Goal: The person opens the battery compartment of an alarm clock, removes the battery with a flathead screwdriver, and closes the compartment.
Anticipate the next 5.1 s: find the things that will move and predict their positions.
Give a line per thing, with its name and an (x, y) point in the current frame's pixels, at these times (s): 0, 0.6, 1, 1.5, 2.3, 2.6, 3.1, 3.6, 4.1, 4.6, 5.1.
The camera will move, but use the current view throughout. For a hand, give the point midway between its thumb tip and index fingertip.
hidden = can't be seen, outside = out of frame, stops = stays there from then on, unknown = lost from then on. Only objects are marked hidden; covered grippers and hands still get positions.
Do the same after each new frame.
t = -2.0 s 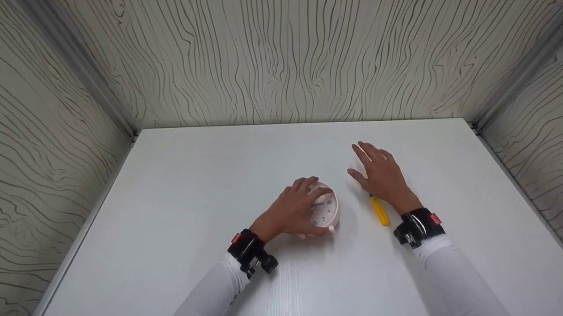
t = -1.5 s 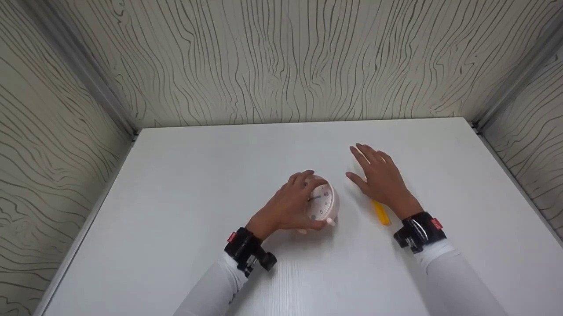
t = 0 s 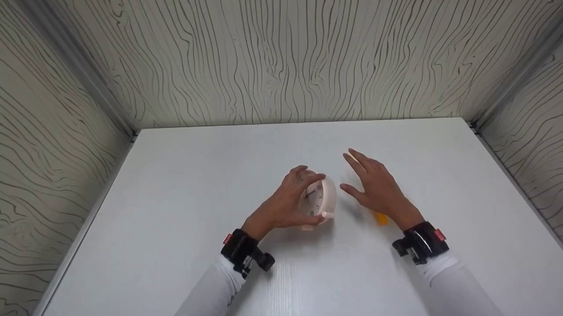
left hand: (331, 204) (330, 201) (327, 199) (325, 197) (324, 197) stops
right hand: (350, 178) (345, 185) (343, 189) (340, 195) (337, 200) stops

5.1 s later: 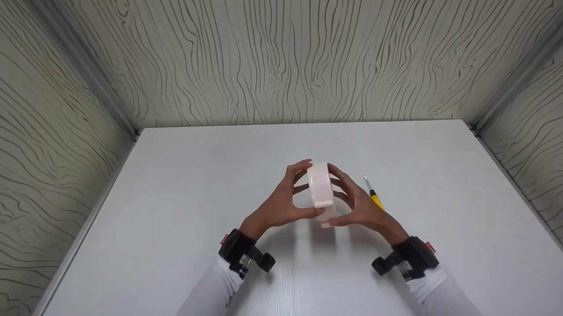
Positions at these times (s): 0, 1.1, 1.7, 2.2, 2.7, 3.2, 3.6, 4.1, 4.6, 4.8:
left hand: (323, 194) (322, 195) (325, 196) (325, 199) (326, 203) (324, 205) stops

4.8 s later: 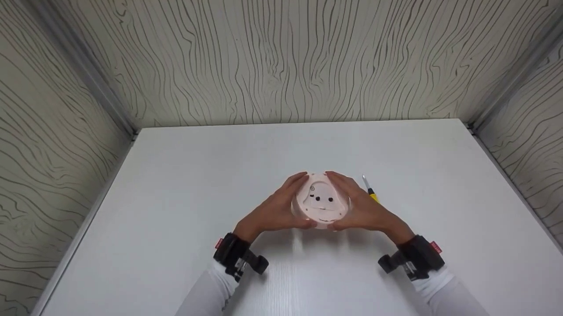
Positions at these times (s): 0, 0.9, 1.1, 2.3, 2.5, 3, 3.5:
pink round alarm clock: (321, 201) (320, 204) (320, 206) (319, 211) stops
left hand: (320, 206) (320, 211) (320, 213) (320, 217) stops
right hand: (334, 207) (332, 210) (332, 212) (331, 216) stops

